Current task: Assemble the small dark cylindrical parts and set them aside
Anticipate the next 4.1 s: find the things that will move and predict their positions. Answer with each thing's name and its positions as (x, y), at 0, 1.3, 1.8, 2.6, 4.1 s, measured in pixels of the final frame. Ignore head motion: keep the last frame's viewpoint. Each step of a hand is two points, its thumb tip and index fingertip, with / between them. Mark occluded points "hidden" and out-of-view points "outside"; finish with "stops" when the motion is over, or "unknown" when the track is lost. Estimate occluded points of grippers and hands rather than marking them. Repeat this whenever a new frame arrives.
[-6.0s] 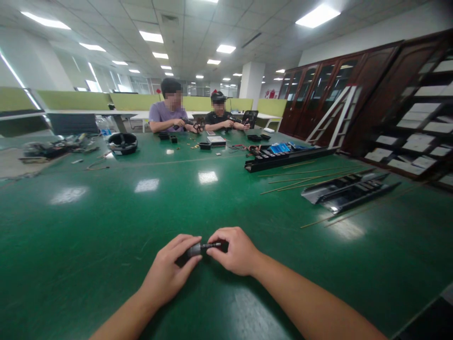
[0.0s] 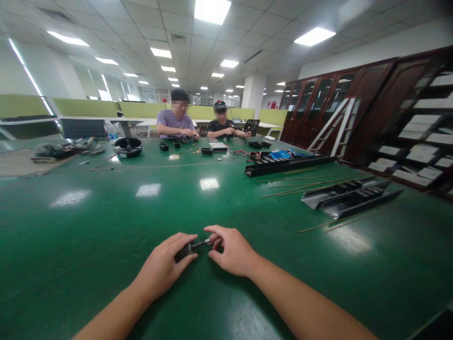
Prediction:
dark cylindrical part with silver collar: (194, 246) (182, 244) (195, 248) (198, 251) (198, 253)
left hand: (193, 255)/(197, 238) (191, 246)/(189, 235) (196, 255)/(201, 236) (197, 260)/(198, 247) (197, 261)/(198, 249)
right hand: (211, 254)/(203, 231) (204, 266)/(197, 239) (206, 259)/(198, 238) (207, 256)/(201, 250) (206, 257)/(202, 253)

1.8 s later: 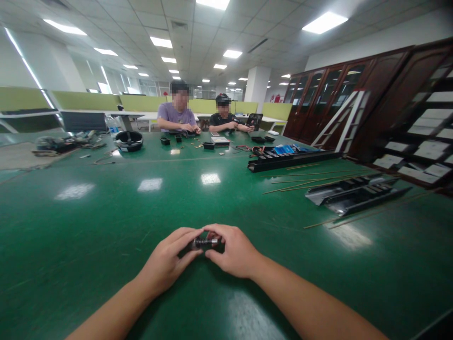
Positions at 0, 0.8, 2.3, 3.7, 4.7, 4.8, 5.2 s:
left hand: (198, 251)/(204, 232) (200, 255)/(201, 243) stops
right hand: (209, 255)/(201, 233) (210, 252)/(203, 246) (209, 253)/(205, 249) stops

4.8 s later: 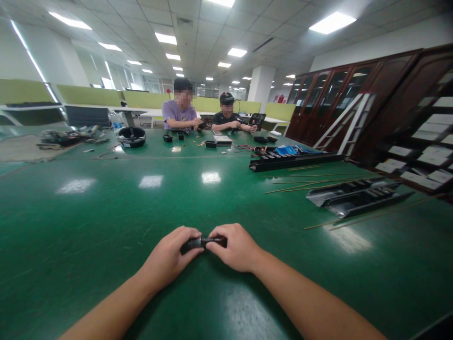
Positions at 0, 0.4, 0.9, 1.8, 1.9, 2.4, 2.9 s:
dark cylindrical part with silver collar: (202, 243) (201, 241) (200, 240) (198, 236) stops
left hand: (199, 250)/(200, 240) (199, 250)/(200, 239) (197, 247)/(198, 237) (195, 244)/(196, 233) (195, 243)/(196, 233) (194, 243)/(195, 232) (194, 241)/(193, 230)

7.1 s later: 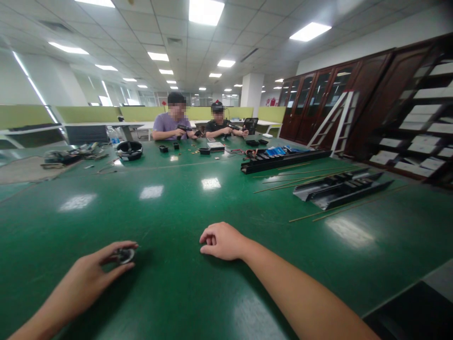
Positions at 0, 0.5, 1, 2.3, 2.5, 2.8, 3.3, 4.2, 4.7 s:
dark cylindrical part with silver collar: (124, 255) (191, 247) (188, 245) (193, 238) stops
left hand: (145, 262)/(148, 245) (195, 253)/(199, 244) (193, 249)/(198, 240) (193, 243)/(193, 228) (193, 245)/(193, 231) stops
right hand: (203, 251)/(202, 245) (205, 245)/(201, 240) (204, 246)/(200, 241) (202, 243)/(198, 234) (202, 243)/(198, 235) (201, 242)/(198, 238) (202, 241)/(200, 238) stops

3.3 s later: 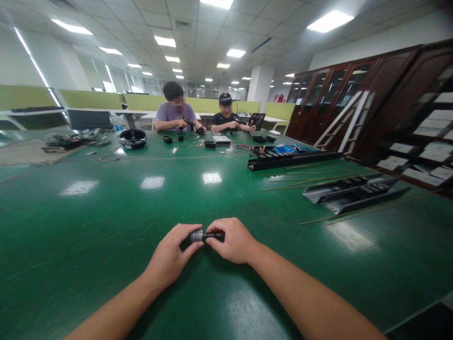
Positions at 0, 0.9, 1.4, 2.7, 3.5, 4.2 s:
right hand: (209, 241)/(206, 237) (210, 241)/(208, 238) (210, 242)/(208, 238) (213, 238)/(212, 236) (214, 236)/(213, 233) (215, 234)/(214, 232)

